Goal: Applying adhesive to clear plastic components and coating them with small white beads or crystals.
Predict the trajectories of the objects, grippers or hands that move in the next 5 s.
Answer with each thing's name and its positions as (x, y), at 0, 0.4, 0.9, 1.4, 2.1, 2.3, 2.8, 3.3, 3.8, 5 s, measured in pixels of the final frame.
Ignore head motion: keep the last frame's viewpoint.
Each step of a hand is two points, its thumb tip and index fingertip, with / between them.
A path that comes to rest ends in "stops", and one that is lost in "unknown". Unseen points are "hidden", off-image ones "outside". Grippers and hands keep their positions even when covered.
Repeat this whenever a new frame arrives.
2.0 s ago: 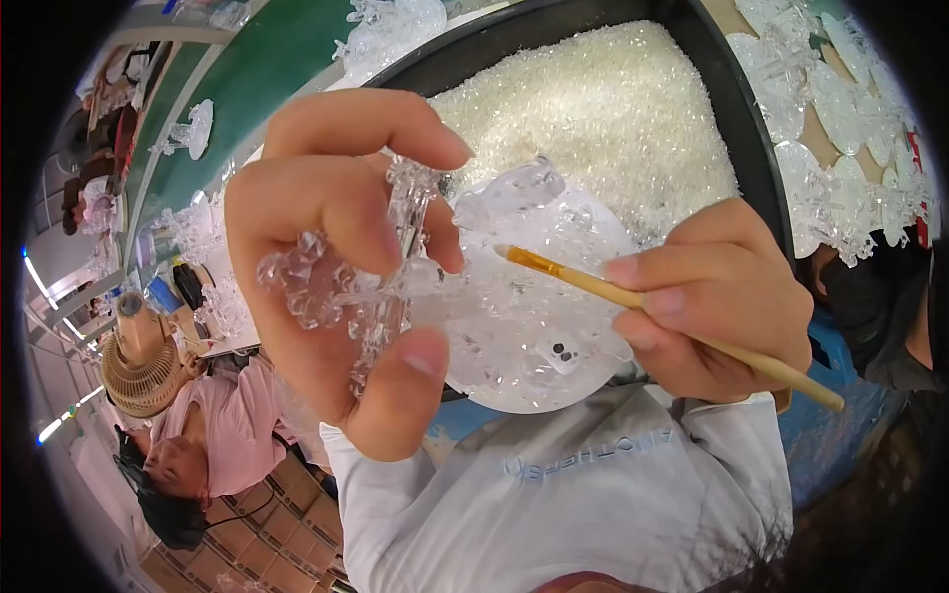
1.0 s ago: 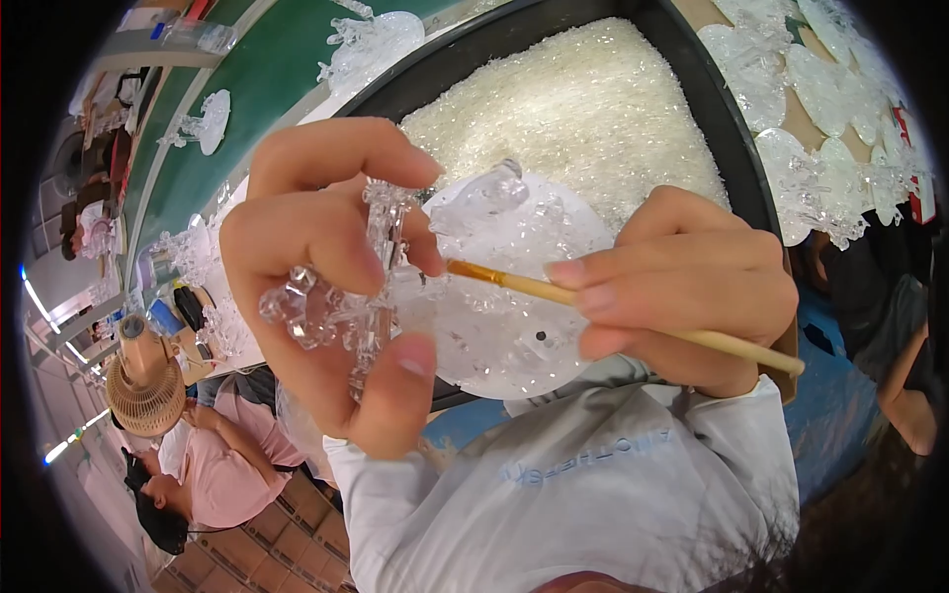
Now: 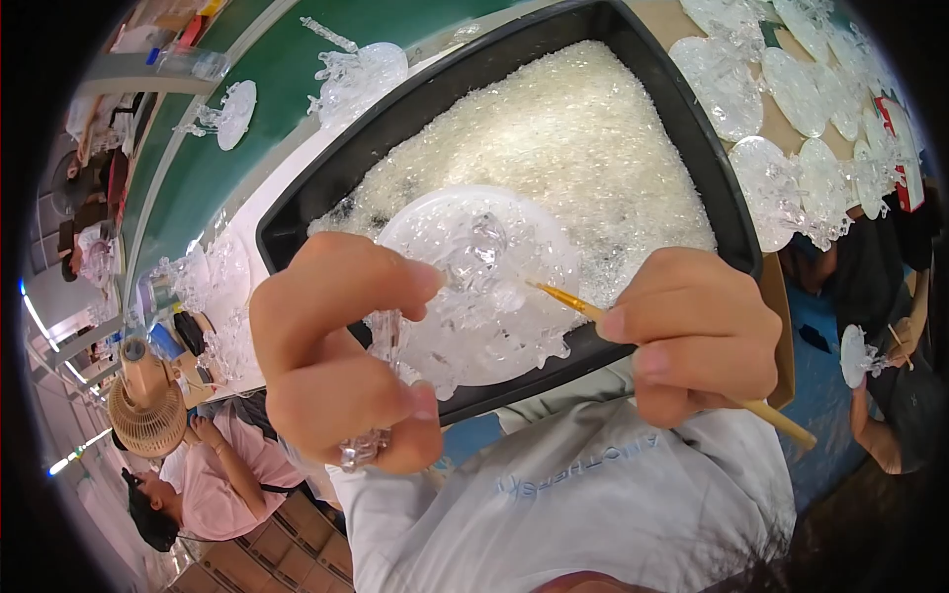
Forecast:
wooden-handled glue brush: (670, 360) (676, 366) (675, 371) (687, 390) (723, 354) (770, 313) (742, 333) (810, 422) (671, 134) (663, 230)
clear plastic ornament on round base: (460, 292) (454, 291) (440, 296) (433, 305) (449, 344) (432, 243) hidden hidden hidden hidden
clear plastic ornament on round base: (228, 116) (228, 116) (228, 116) (228, 116) (228, 116) (228, 116) (228, 116) hidden (379, 268) (499, 223)
left hand: (441, 379)/(407, 371) (442, 384)/(402, 375) (425, 391)/(375, 406) (428, 415)/(365, 412) (457, 462)/(405, 474) (349, 301)/(311, 298) outside outside (340, 204)/(352, 188) (489, 271)/(456, 228)
right hand: (629, 354)/(647, 341) (618, 349)/(629, 346) (627, 355)/(627, 355) (628, 413)/(643, 402) (687, 388)/(715, 361) (787, 353)/(795, 320) (720, 324)/(725, 311) (778, 389)/(767, 311) (648, 143)/(648, 140) (631, 243)/(617, 232)

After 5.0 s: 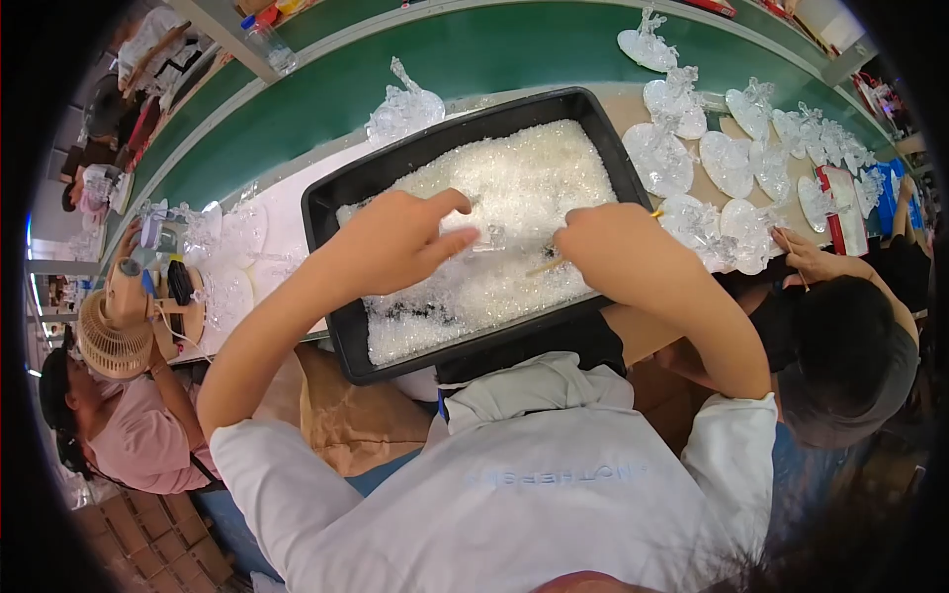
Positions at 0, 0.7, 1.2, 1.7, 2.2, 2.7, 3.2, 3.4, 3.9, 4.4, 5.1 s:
wooden-handled glue brush: (601, 243) (595, 195) (588, 234) (570, 240) (606, 216) (649, 202) (560, 261) (534, 277) (515, 287) (561, 289) (548, 274)
clear plastic ornament on round base: (482, 237) (493, 196) (499, 168) (468, 179) (490, 174) (453, 210) (446, 211) (445, 212) (453, 211) (437, 208) (436, 249)
left hand: (476, 246)/(456, 220) (323, 168)/(343, 147) (355, 138)/(394, 110) (413, 216)/(435, 144) (368, 209)/(367, 127) (466, 166)/(444, 123) (454, 166)/(405, 137) (446, 165)/(396, 140) (449, 172)/(398, 137) (451, 204)/(379, 147) (462, 257)/(415, 232)
right hand: (576, 250)/(567, 244) (548, 171)/(541, 191) (568, 193)/(551, 203) (549, 196)/(524, 207) (559, 181)/(540, 199) (594, 152)/(531, 148) (552, 265)/(551, 246) (516, 283)/(523, 266) (493, 297)/(493, 277) (536, 296)/(553, 292) (517, 274)/(528, 252)

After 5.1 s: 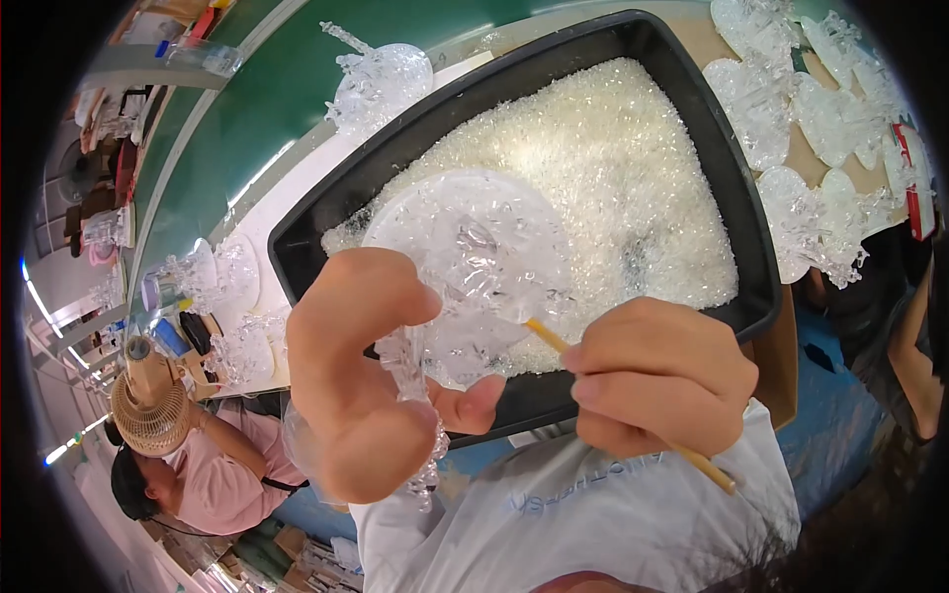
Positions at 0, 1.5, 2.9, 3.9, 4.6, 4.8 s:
wooden-handled glue brush: (629, 403) (726, 358) (719, 338) (643, 375) (704, 365) (731, 361)
clear plastic ornament on round base: (463, 282) (464, 332) (510, 309) (486, 320) outside outside
left hand: (498, 359)/(410, 415) (498, 443)/(461, 508) (524, 407)/(493, 407) (518, 417)/(403, 328) outside outside
right hand: (581, 385)/(600, 378) (722, 390)/(759, 386) (721, 405)/(754, 364) (594, 348)/(612, 348) (667, 336)/(707, 344) (720, 341)/(728, 315)

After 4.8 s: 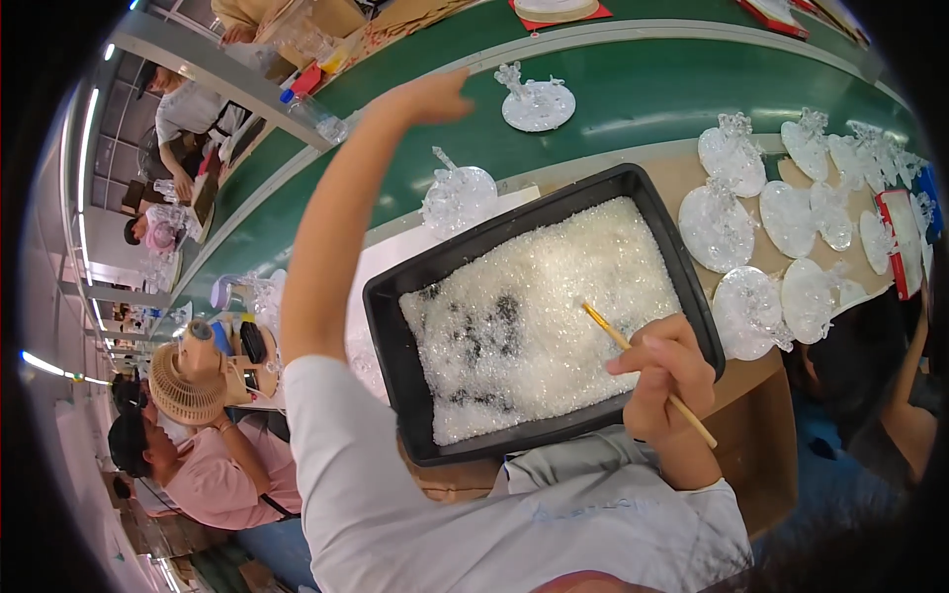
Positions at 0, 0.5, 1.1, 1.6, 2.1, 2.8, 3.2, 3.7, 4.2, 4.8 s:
wooden-handled glue brush: (648, 372) (635, 365) (652, 377) (619, 392) (627, 393) (619, 395) (616, 408) (626, 407) (626, 405) (628, 414)
clear plastic ornament on round base: (458, 197) (448, 157) (514, 329) (559, 329) (543, 343) (536, 348) (534, 351) (537, 349) (527, 345) (520, 336)
left hand: (466, 115)/(465, 83) (423, 134)/(426, 117) (487, 279)/(485, 256) (516, 303)/(511, 281) (512, 306)/(507, 282) (513, 309)/(509, 283) (505, 301)/(506, 280) (510, 300)/(508, 278) (506, 304)/(497, 278) (500, 313)/(484, 282)
right hand: (642, 363)/(638, 341) (631, 350)/(615, 322) (628, 376)/(652, 362) (593, 393)/(597, 390) (595, 394)/(598, 380) (580, 389)/(589, 378) (577, 398)/(583, 388) (584, 395)/(590, 386) (590, 399)/(595, 390) (596, 403)/(599, 394)

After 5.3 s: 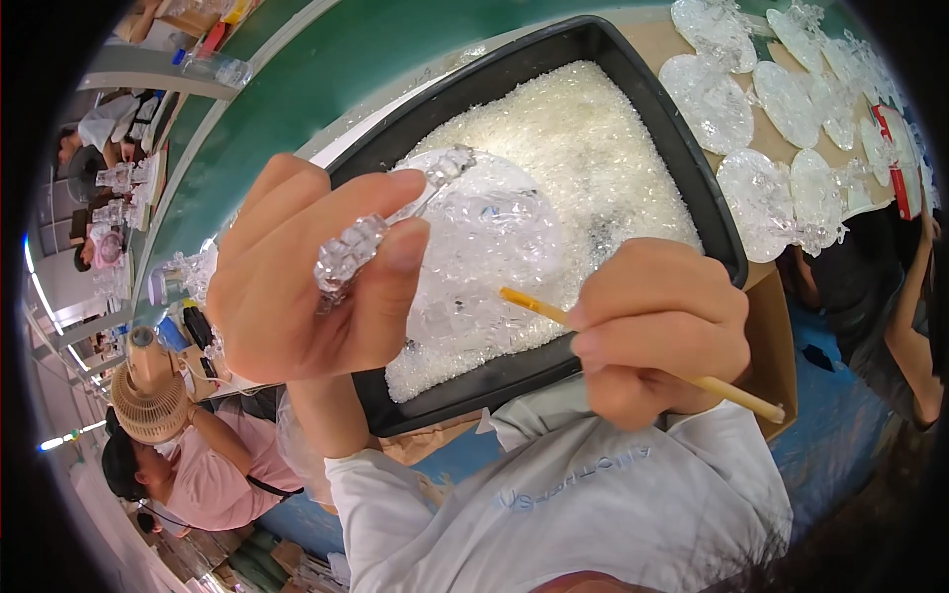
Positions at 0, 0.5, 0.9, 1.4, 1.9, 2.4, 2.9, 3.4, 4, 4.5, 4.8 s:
wooden-handled glue brush: (641, 353) (668, 359) (675, 360) (686, 354) (680, 370) (662, 372) (653, 378) (693, 342) (598, 382) (586, 376) (558, 377)
clear plastic ornament on round base: (463, 249) (442, 246) (441, 243) (439, 292) (436, 343) (446, 365) (452, 371) (466, 311) (455, 244) (458, 240) (474, 235)
left hand: (406, 209)/(388, 165) (353, 218)/(326, 175) (322, 242)/(302, 183) (367, 403)/(330, 326) (442, 441)/(413, 392) (462, 443)/(444, 425) (472, 458)/(458, 439) (449, 335)/(423, 282) (371, 126)/(366, 109) (364, 115)/(373, 124) (375, 131)/(367, 119)
right hand: (584, 350)/(591, 338) (610, 345)/(628, 335) (618, 345)/(640, 334) (623, 346)/(647, 339) (619, 371)/(638, 370) (595, 384)/(609, 372) (593, 391)/(601, 375) (650, 412)/(678, 377) (556, 380)/(577, 372) (552, 371)/(561, 366) (533, 363)/(529, 365)

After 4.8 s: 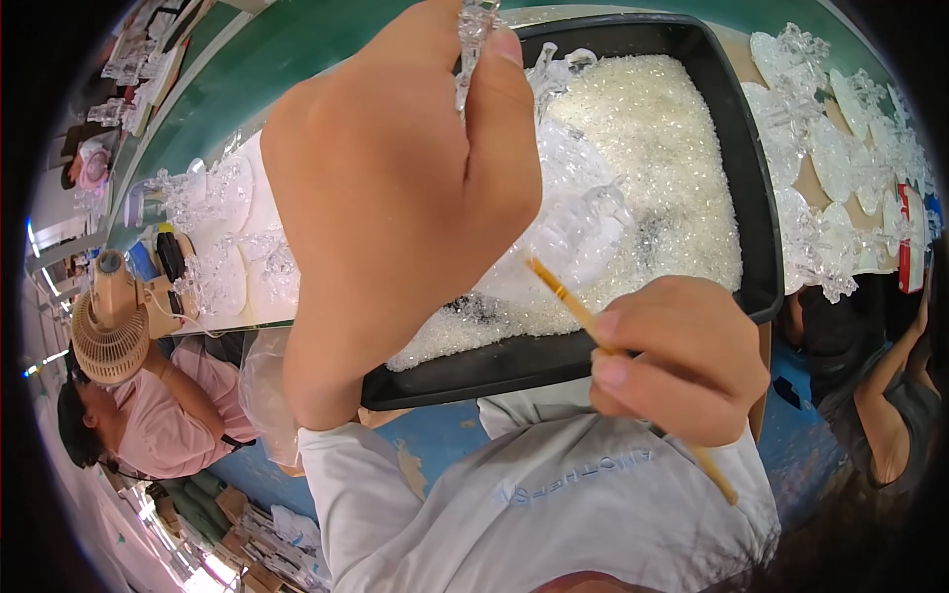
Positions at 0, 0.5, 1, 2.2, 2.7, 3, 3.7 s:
wooden-handled glue brush: (632, 378) (618, 395) (601, 389) (756, 318) (726, 320) (774, 331) (744, 282)
clear plastic ornament on round base: (556, 200) (552, 201) (563, 211) (558, 277) (551, 289) (585, 259) outside
left hand: (498, 41)/(482, 27) (498, 50)/(482, 24) (508, 58)/(489, 24) (604, 368)/(623, 370) (622, 397)/(612, 378) (622, 346)/(629, 346) (276, 52)/(289, 19)
right hand: (596, 357)/(611, 362) (579, 374)/(599, 375) (565, 372)/(568, 370) (719, 333)/(767, 328) (670, 324)/(710, 316) (755, 356)/(777, 339) (738, 282)/(738, 256)

